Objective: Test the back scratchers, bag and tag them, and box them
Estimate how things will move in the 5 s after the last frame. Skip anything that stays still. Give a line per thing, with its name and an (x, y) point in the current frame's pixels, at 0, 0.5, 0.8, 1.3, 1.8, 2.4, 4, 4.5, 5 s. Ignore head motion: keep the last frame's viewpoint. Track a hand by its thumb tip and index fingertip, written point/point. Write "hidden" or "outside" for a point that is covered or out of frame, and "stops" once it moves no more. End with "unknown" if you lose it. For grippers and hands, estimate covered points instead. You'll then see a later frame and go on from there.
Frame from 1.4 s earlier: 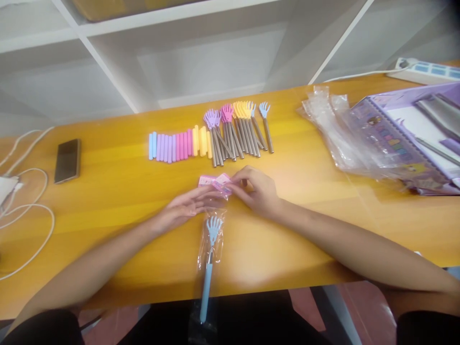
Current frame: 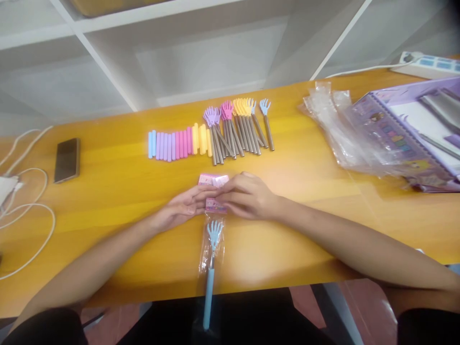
blue back scratcher in clear bag: (212, 264) (212, 264) (215, 259) (210, 262) (208, 263) (210, 276) (386, 146) hidden hidden
pink paper tag: (215, 202) (215, 203) (217, 199) (213, 206) (212, 207) (211, 215) hidden hidden hidden
left hand: (197, 211)/(217, 188) (202, 210)/(216, 181) (210, 217)/(214, 180) (212, 217)/(220, 195) (211, 221)/(219, 204) (213, 220)/(215, 211) (201, 208)/(224, 205) (204, 211)/(222, 208) (208, 222)/(220, 223)
right hand: (224, 203)/(218, 201) (221, 196)/(218, 178) (223, 191)/(221, 179) (224, 208)/(223, 206) (222, 220)/(220, 209) (224, 225)/(215, 222) (385, 144)/(376, 149) unknown

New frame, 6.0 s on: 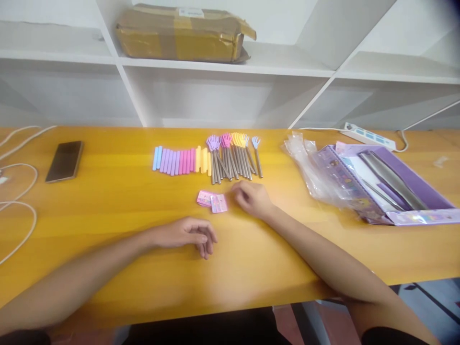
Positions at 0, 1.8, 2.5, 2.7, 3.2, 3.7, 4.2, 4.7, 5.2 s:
blue-claw telescopic back scratcher: (258, 157) (267, 154) (258, 181) (248, 190) (248, 191) (247, 194) (244, 194) (242, 193) (232, 184)
light blue handle grip: (155, 158) (143, 154) (200, 204) (195, 202) (196, 200) (194, 200) (195, 200) (195, 199) (190, 192)
left hand: (211, 238)/(215, 243) (141, 159)/(144, 161) (192, 205)/(195, 200) (190, 205)/(193, 201) (189, 203)/(190, 200) (188, 202)/(189, 200) (189, 203)/(190, 200) (189, 202)/(189, 198) (187, 193)/(186, 195)
right hand: (238, 191)/(232, 191) (265, 169)/(268, 170) (247, 182)/(244, 185) (242, 185)/(237, 193) (241, 190)/(238, 191) (237, 195)/(236, 195) (235, 198)/(234, 196) (236, 195)/(234, 192) (265, 172)/(264, 187)

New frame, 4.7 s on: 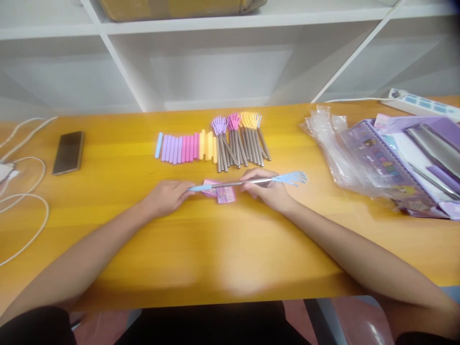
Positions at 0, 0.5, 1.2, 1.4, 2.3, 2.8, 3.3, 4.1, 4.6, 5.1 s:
blue-claw telescopic back scratcher: (250, 182) (239, 173) (238, 174) (238, 175) (241, 190) (240, 201) (241, 204) (222, 188) (216, 195) (225, 152)
light blue handle grip: (198, 189) (193, 181) (193, 182) (192, 183) (203, 196) (211, 204) (215, 207) (202, 191) hidden hidden
left hand: (191, 193)/(193, 188) (188, 183)/(189, 184) (187, 186)/(189, 184) (187, 186)/(189, 184) (196, 201)/(201, 196) (203, 211)/(213, 200) (207, 214)/(217, 203) (198, 196)/(202, 188) (195, 199)/(209, 192) (140, 155)/(144, 158)
right hand: (243, 185)/(241, 181) (279, 157)/(277, 175) (274, 159)/(276, 178) (274, 161)/(276, 179) (267, 180)/(268, 199) (261, 190)/(263, 209) (259, 196)/(257, 213) (240, 189)/(237, 187) (236, 194)/(233, 197) (297, 145)/(300, 149)

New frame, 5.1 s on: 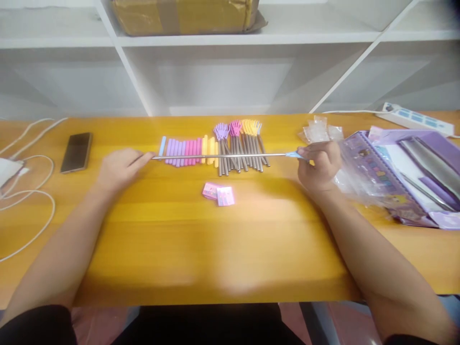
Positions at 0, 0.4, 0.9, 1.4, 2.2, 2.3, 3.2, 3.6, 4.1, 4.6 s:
blue-claw telescopic back scratcher: (226, 156) (227, 148) (223, 146) (225, 146) (219, 182) (217, 187) (218, 192) (217, 193) (216, 176) (227, 144)
light blue handle grip: hidden hidden (135, 151) (137, 152) (200, 185) (201, 188) (204, 193) (203, 194) (188, 177) (168, 168)
left hand: (146, 156)/(149, 160) (129, 151)/(135, 149) (138, 153)/(136, 153) (141, 152)/(138, 154) (199, 188)/(194, 187) (200, 190)/(196, 189) (204, 196)/(198, 193) (203, 195)/(196, 193) (188, 178)/(180, 181) unknown
right hand: (296, 152)/(298, 156) (319, 143)/(326, 150) (308, 143)/(309, 141) (310, 142)/(310, 144) (240, 185)/(234, 184) (238, 188)/(232, 189) (235, 194)/(234, 196) (236, 193)/(233, 195) (249, 175)/(248, 178) (315, 142)/(325, 150)

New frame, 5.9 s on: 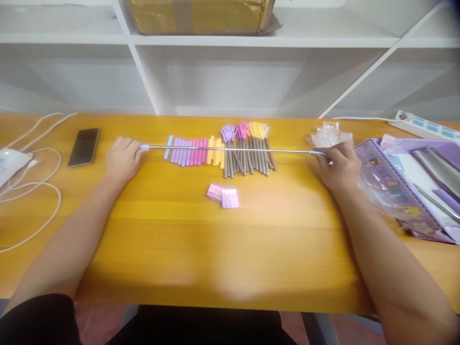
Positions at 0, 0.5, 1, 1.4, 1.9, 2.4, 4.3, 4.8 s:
blue-claw telescopic back scratcher: (231, 149) (230, 150) (223, 181) (220, 188) (220, 188) (216, 187) (207, 147) (217, 144)
light blue handle grip: (144, 147) (143, 148) (207, 179) (205, 184) (205, 184) (199, 182) hidden (109, 141)
left hand: (146, 148)/(142, 150) (146, 148)/(142, 151) (201, 178)/(198, 175) (204, 186)/(202, 182) (204, 188)/(204, 184) (196, 186)/(193, 188) unknown
right hand: (313, 154)/(315, 152) (317, 154)/(316, 151) (250, 183)/(243, 179) (239, 192)/(235, 190) (236, 194)/(235, 192) (234, 197)/(234, 193) (317, 151)/(311, 154) (321, 146)/(317, 148)

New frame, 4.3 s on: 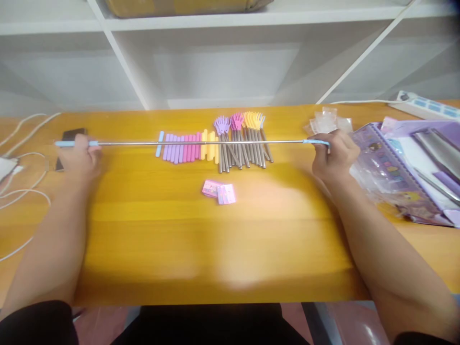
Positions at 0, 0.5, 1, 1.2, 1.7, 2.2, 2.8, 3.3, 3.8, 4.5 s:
blue-claw telescopic back scratcher: (201, 143) (210, 139) (215, 143) (214, 177) (212, 180) (230, 166) (217, 179) (211, 169) (204, 162) (215, 180)
light blue handle grip: hidden (96, 143) (120, 149) (181, 180) (182, 180) (206, 171) (200, 184) (198, 176) (191, 171) (210, 191)
clear plastic bag: hidden hidden hidden hidden hidden hidden hidden (345, 148) (370, 132) (220, 216)
right hand: (314, 141)/(308, 143) (319, 134)/(314, 137) (305, 141)/(299, 141) (246, 178)/(239, 173) (242, 181)/(236, 180) (268, 158)/(258, 166) (245, 176)/(239, 173) (329, 139)/(355, 134) (374, 136)/(375, 140) (223, 225)/(211, 206)

